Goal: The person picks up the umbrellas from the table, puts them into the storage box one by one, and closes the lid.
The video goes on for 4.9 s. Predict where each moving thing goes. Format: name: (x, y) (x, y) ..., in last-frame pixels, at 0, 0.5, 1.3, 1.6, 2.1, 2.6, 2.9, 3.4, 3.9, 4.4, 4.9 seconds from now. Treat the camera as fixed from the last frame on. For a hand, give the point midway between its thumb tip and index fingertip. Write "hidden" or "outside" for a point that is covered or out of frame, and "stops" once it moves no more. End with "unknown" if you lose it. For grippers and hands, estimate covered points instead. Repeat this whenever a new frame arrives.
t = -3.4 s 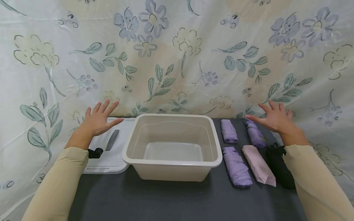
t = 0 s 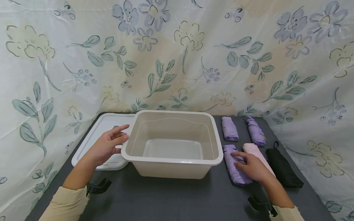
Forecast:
large lavender folded umbrella: (237, 165) (237, 165) (237, 165) (236, 165) (235, 165) (234, 165) (233, 165) (233, 166) (232, 163) (235, 154) (241, 139)
right hand: (234, 160) (233, 161) (233, 161) (233, 160) (231, 160) (229, 160) (228, 160) (228, 162) (229, 158) (233, 147) (239, 132)

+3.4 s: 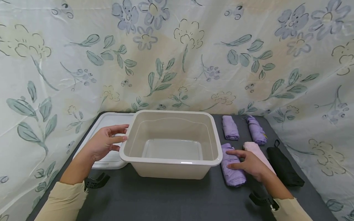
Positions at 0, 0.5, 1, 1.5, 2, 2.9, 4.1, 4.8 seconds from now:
large lavender folded umbrella: (233, 165) (232, 162) (235, 153) (241, 138) (228, 129) (191, 124) (169, 134) (158, 140)
right hand: (228, 160) (229, 157) (234, 146) (239, 130) (226, 120) (190, 117) (164, 129) (153, 137)

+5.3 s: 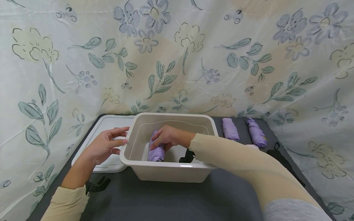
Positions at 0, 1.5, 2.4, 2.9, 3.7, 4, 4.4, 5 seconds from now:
large lavender folded umbrella: (157, 148) (154, 151) (147, 154) (152, 152) stops
right hand: (151, 147) (150, 153) (143, 152) (149, 147) (155, 142) (158, 135) (170, 124) (200, 117)

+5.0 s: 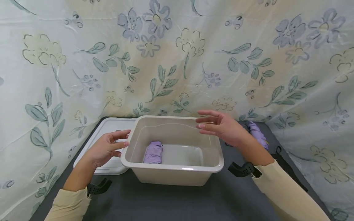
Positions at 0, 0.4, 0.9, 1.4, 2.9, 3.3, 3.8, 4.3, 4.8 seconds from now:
right hand: (200, 120) (221, 125) (237, 135) (254, 143) (262, 157) (261, 157) (256, 158) (253, 159) (252, 159)

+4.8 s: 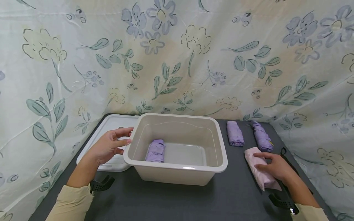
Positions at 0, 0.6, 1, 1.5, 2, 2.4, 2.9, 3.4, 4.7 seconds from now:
pink folded umbrella: (262, 168) (261, 169) (260, 168) (259, 168) (255, 168) (251, 167) (248, 164) (246, 154) (232, 142)
right hand: (256, 161) (255, 161) (254, 161) (254, 161) (250, 162) (246, 161) (244, 155) (242, 145) (230, 128)

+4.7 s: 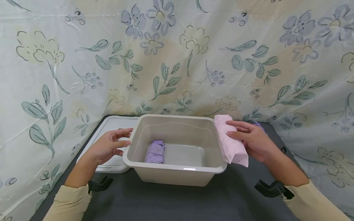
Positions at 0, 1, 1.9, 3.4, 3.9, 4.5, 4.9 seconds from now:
pink folded umbrella: (231, 141) (205, 130) (181, 133) (169, 148) (165, 151) (163, 151) (162, 151)
right hand: (228, 127) (204, 117) (178, 126) (164, 141) (160, 145) stops

